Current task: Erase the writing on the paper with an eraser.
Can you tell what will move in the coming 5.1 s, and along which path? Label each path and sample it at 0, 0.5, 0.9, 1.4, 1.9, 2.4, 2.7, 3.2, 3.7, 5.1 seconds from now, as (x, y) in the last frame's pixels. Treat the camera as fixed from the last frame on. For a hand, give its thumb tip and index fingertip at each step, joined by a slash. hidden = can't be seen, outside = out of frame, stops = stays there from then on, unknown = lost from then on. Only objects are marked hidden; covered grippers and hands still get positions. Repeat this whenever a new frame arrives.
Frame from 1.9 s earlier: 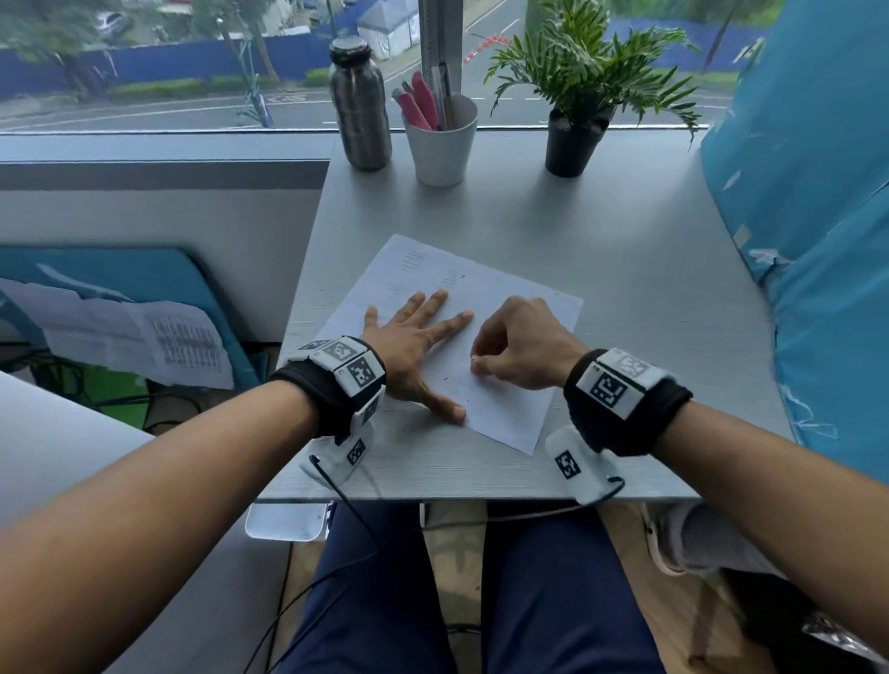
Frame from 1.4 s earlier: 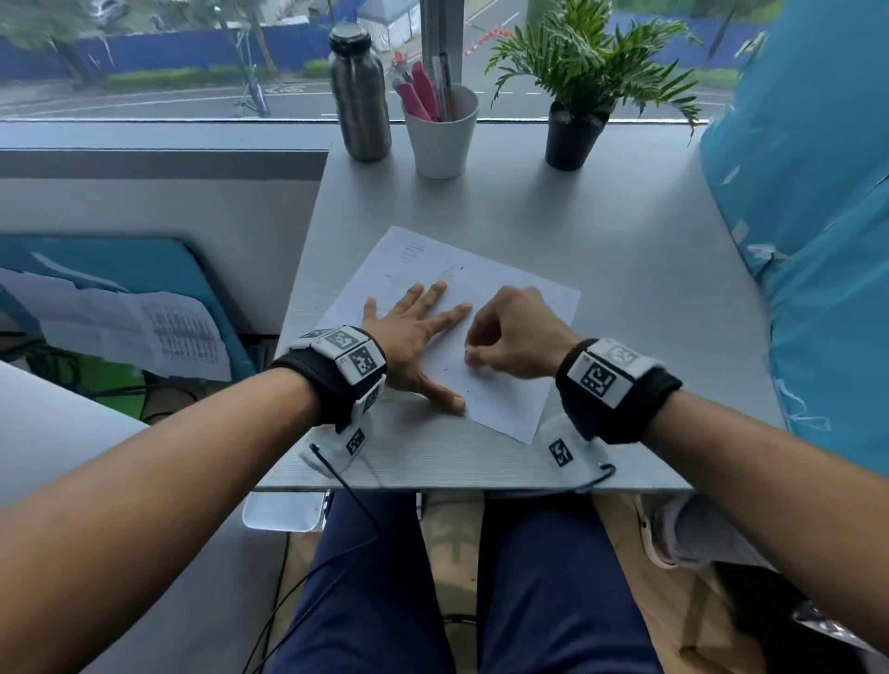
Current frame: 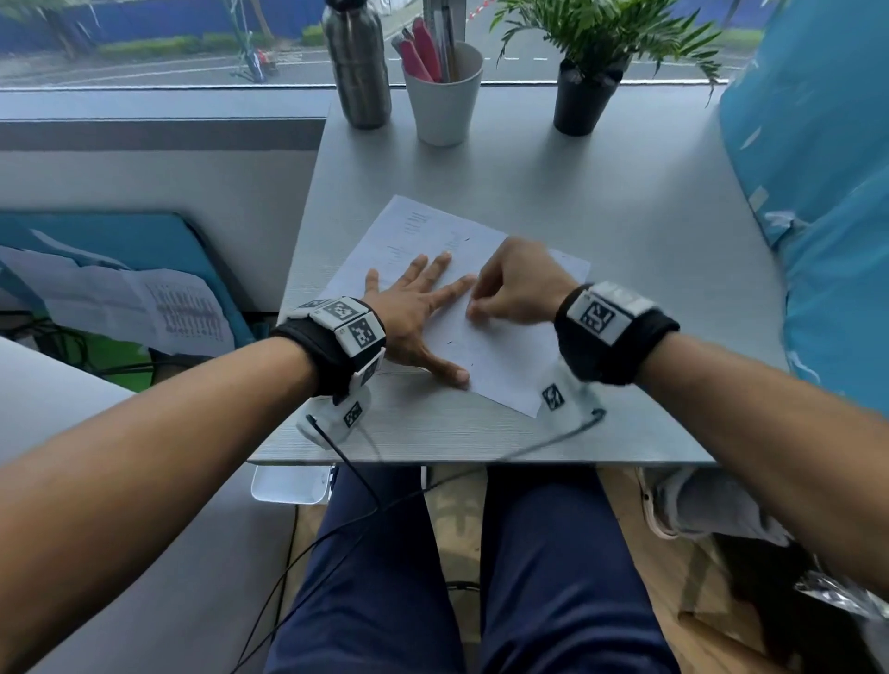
small eraser: (471, 314) (464, 308) (451, 323) (538, 292) (538, 291) (537, 291) (507, 300) (510, 350) (511, 286) (464, 353)
left hand: (465, 383)/(469, 275) (467, 384)/(471, 276) (467, 384)/(467, 269) (473, 356)/(472, 271) (474, 334)/(462, 264) (467, 372)/(476, 274) (453, 382)/(464, 271) (452, 384)/(475, 281) (452, 376)/(474, 280) (446, 373)/(472, 275)
right hand: (473, 309)/(472, 301) (464, 308)/(467, 300) (457, 314)/(458, 308) (540, 297)/(541, 293) (539, 299)/(540, 293) (539, 303)/(540, 295) (513, 304)/(510, 300) (515, 352)/(513, 348) (507, 290)/(515, 281) (471, 349)/(473, 347)

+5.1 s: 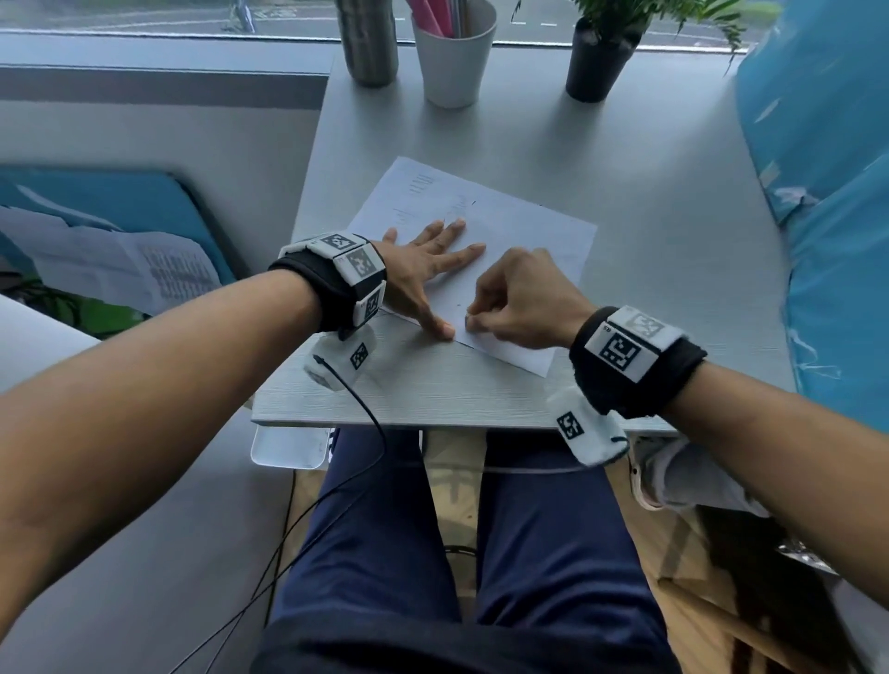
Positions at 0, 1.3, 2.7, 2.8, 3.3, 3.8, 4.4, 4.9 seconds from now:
white sheet of paper: (461, 263) (459, 263) (460, 263) (460, 262) (464, 263) (475, 274) stops
small eraser: (469, 321) (457, 309) (541, 271) (541, 270) (541, 273) (455, 266) (443, 288) (440, 302)
left hand: (450, 340)/(479, 243) (451, 340)/(476, 242) (485, 337)/(481, 264) (517, 377)/(534, 301) (425, 304)/(438, 231) (425, 319)/(451, 243) stops
right hand: (477, 317)/(479, 315) (465, 307)/(463, 308) (538, 281)/(545, 271) (538, 281)/(545, 271) (540, 279)/(545, 270) (458, 268)/(461, 265) (450, 283)/(453, 280) (447, 297)/(450, 295)

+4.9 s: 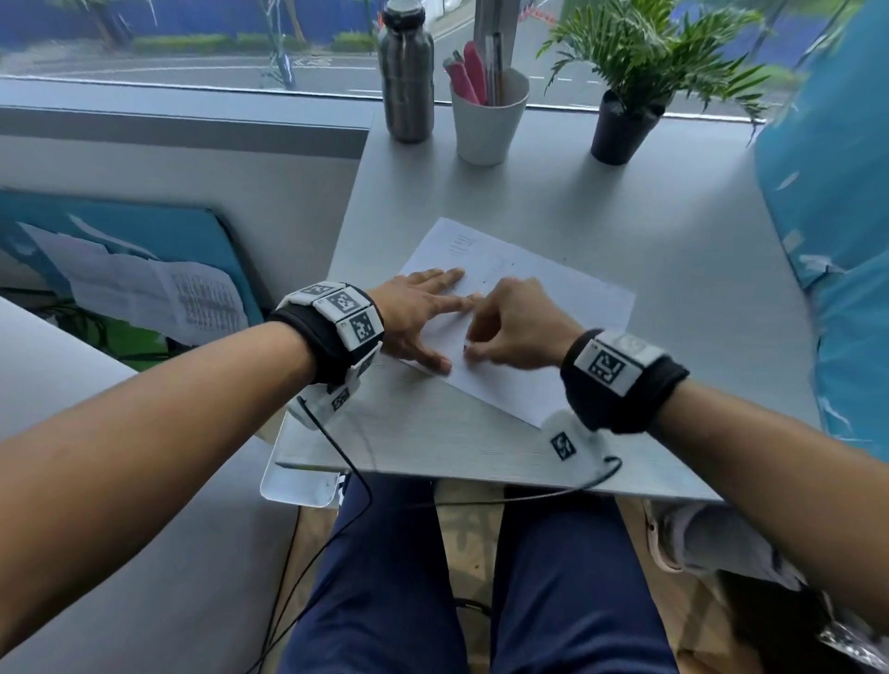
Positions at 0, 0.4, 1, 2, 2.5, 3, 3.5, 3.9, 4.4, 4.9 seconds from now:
white sheet of paper: (497, 325) (498, 326) (498, 323) (501, 325) (502, 325) (503, 325) (502, 314) (491, 300) (483, 300) (482, 299)
small eraser: (468, 352) (495, 308) (462, 343) (467, 326) (467, 320) (465, 325) (515, 314) (516, 302) (530, 329) (524, 341)
left hand: (451, 369)/(480, 289) (452, 367)/(482, 289) (454, 369)/(478, 294) (452, 371)/(477, 292) (454, 370)/(474, 287) (455, 370)/(475, 285) (462, 363)/(481, 288) (473, 362)/(485, 287) (490, 372)/(514, 302) (506, 381)/(530, 302)
right hand: (476, 347)/(478, 345) (494, 311)/(495, 311) (470, 338)/(474, 340) (468, 326)/(472, 325) (468, 319)/(470, 319) (461, 324)/(467, 318) (519, 314)/(522, 309) (518, 305)/(518, 300) (533, 324)/(536, 323) (527, 333)/(531, 332)

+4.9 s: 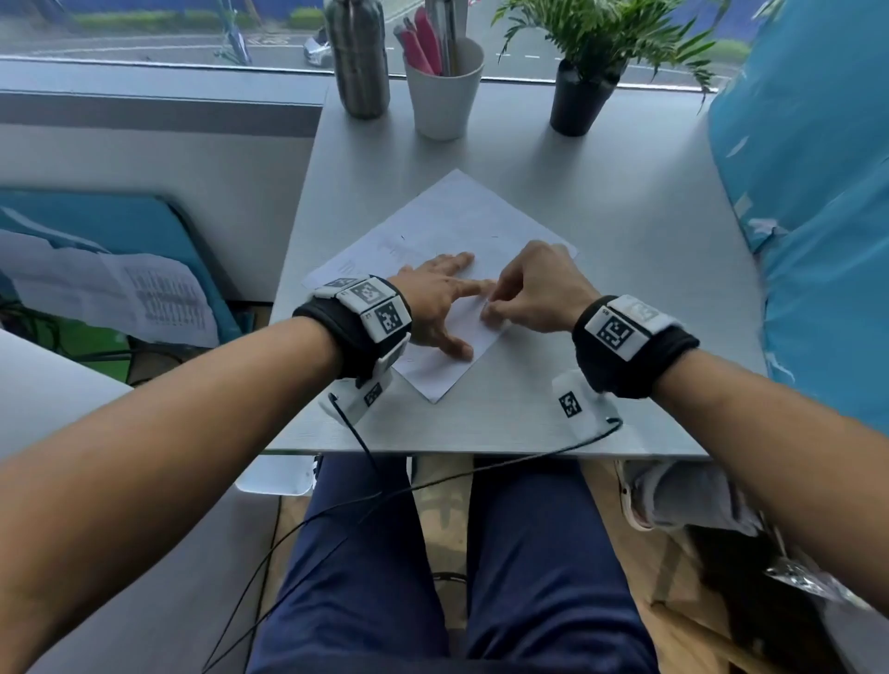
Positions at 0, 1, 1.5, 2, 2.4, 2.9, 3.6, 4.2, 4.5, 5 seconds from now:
white sheet of paper: (444, 275) (444, 278) (453, 294) (454, 284) (456, 284) (470, 297) stops
small eraser: (488, 314) (479, 333) (517, 271) (519, 287) (518, 286) (524, 317) (448, 274) (431, 321) (436, 307) (434, 315)
left hand: (471, 355)/(493, 276) (471, 359)/(495, 278) (451, 378)/(496, 307) (495, 427)/(509, 360) (485, 381)/(488, 308) (452, 336)/(430, 250) (453, 347)/(435, 242) (451, 354)/(437, 243) (449, 356)/(437, 243) (449, 355)/(426, 239)
right hand: (490, 306)/(494, 305) (483, 332)/(487, 327) (519, 275)/(522, 268) (517, 292)/(518, 284) (518, 291)/(518, 284) (526, 324)/(528, 319) (452, 273)/(450, 268) (443, 323)/(446, 320) (445, 302)/(446, 300) (438, 318)/(439, 310)

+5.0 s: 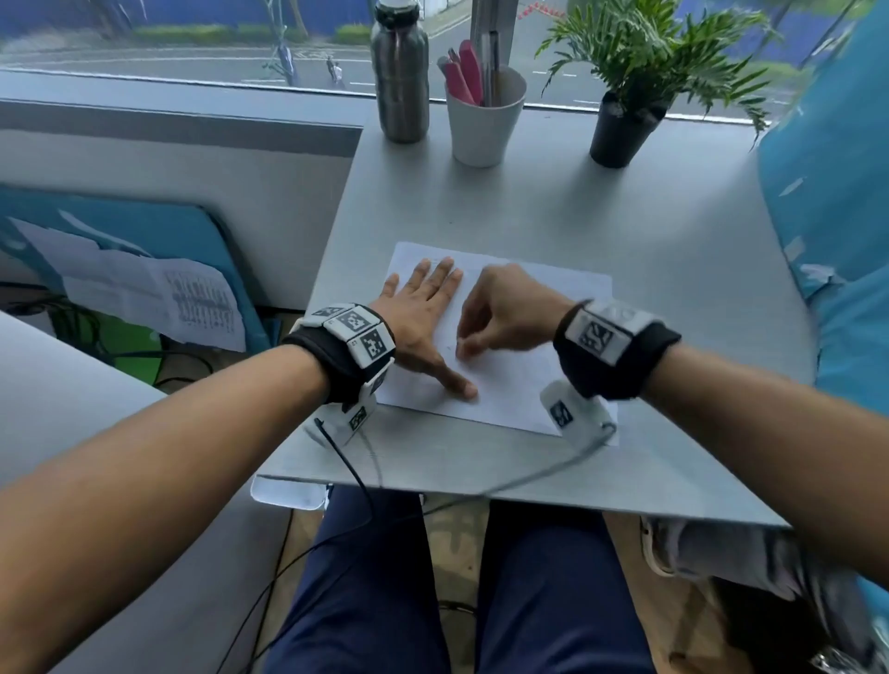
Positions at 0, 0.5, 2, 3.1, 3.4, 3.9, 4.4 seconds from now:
small eraser: (461, 350) (465, 289) (473, 337) (546, 320) stops
left hand: (475, 393)/(457, 269) (476, 396)/(456, 267) (473, 397)/(452, 267) (466, 376)/(446, 275) (515, 468)/(547, 386) (528, 486)/(568, 411) (476, 370)/(456, 273)
right hand: (466, 354)/(466, 345) (464, 291)/(468, 283) (480, 341)/(477, 336) (547, 323)/(550, 322) stops

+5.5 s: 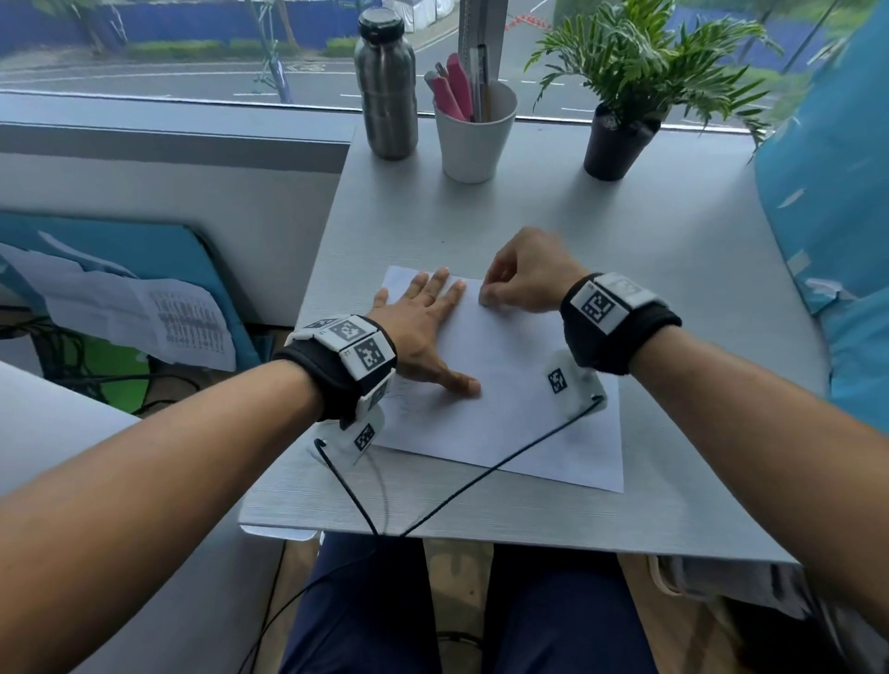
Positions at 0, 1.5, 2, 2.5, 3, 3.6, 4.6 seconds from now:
small eraser: (485, 297) (455, 297) (452, 289) (477, 283) (486, 279) (454, 319) (547, 326)
left hand: (478, 390)/(461, 278) (483, 389)/(448, 273) (483, 388)/(443, 273) (482, 388)/(442, 273) (481, 389)/(453, 275) (481, 390)/(456, 275) (470, 312)/(452, 244)
right hand: (483, 294)/(484, 289) (454, 293)/(458, 296) (461, 295)/(471, 293) (480, 296)/(491, 289) (487, 278)/(491, 272) (460, 315)/(464, 319) (550, 324)/(552, 327)

